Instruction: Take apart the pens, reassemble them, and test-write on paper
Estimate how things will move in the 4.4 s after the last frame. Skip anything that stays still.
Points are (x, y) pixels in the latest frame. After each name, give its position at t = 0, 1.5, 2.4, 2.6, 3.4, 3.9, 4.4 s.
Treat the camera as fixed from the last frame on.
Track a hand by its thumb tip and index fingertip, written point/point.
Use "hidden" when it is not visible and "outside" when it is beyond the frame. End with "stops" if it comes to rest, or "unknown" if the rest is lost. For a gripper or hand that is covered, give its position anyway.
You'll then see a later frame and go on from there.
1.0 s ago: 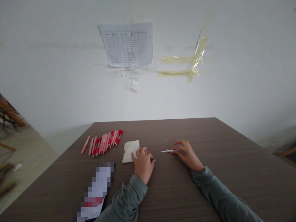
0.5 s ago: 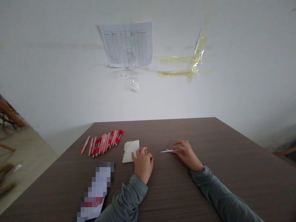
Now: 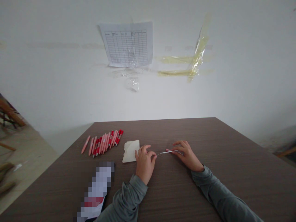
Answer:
left hand: (154, 156)/(156, 157) (157, 157)/(158, 157) (156, 155)/(157, 153) (151, 155)/(152, 153) (146, 154)/(145, 155) (148, 154)/(146, 155) (154, 154)/(152, 154)

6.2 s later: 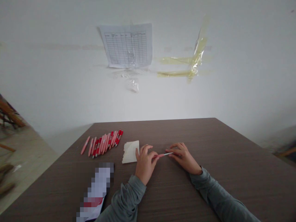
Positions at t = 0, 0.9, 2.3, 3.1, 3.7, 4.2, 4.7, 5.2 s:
right hand: (171, 155)/(166, 151) (171, 154)/(168, 151) (172, 152)/(171, 147) (173, 153)/(172, 152) (177, 149)/(175, 147) (176, 149)/(173, 148) (173, 152)/(169, 150) (172, 153)/(168, 151)

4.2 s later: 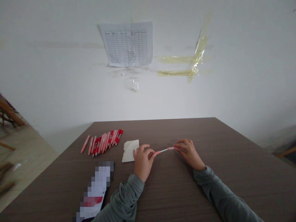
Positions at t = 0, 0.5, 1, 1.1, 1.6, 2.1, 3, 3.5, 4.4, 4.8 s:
pink pen barrel: (175, 148) (170, 151) (170, 152) (170, 152) (169, 153) (170, 152) (169, 152) stops
right hand: (177, 148)/(174, 146) (173, 151)/(170, 149) (172, 152)/(169, 150) (172, 152)/(168, 150) (172, 152)/(168, 151) (173, 152)/(169, 152) stops

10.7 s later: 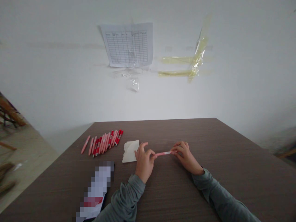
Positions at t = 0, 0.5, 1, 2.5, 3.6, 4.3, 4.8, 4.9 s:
pink pen barrel: (169, 153) (170, 152) (172, 151) (187, 148) (187, 148) (186, 148) (182, 143) (183, 144)
pink pen tip section: (159, 154) (158, 154) (160, 154) (179, 158) (179, 157) (179, 157) (170, 145) (170, 144)
left hand: (154, 155)/(155, 156) (155, 154)/(155, 154) (158, 154)/(157, 155) (160, 164)/(157, 154) (159, 164)/(157, 154) (159, 164)/(157, 154) (141, 154)/(139, 146) (139, 154)/(137, 149)
right hand: (173, 152)/(171, 152) (173, 152)/(171, 151) (174, 149)/(173, 151) (192, 141)/(193, 145) (193, 139)/(192, 143) (186, 140)/(184, 141) (185, 141)/(182, 143) (183, 143)/(183, 144)

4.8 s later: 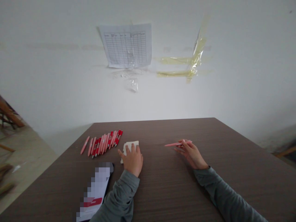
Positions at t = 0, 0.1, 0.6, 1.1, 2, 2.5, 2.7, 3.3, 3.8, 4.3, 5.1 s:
pink pen barrel: (180, 143) (181, 144) (186, 144) (184, 145) (181, 145) (179, 146) (179, 146) (181, 145) (181, 144) (189, 141) (192, 142)
pink pen tip section: (169, 145) (169, 144) (173, 145) (172, 144) (171, 149) (170, 150) (170, 150) (172, 149) (173, 149) (176, 143) (184, 149)
small cream notepad: (130, 151) (130, 150) (144, 152) (158, 159) (168, 164) stops
left hand: (140, 154)/(139, 147) (139, 154)/(136, 149) (149, 156)/(147, 151) (160, 167)/(161, 159) (164, 168)/(164, 157) stops
right hand: (183, 141)/(181, 143) (182, 143)/(182, 144) (181, 143)/(181, 143) (179, 143)/(176, 144) (173, 147)/(172, 148) (171, 149)/(170, 149) (172, 149)/(170, 150) (173, 148)/(172, 149) (174, 147)/(173, 149) (181, 142)/(179, 142) (195, 137)/(192, 139)

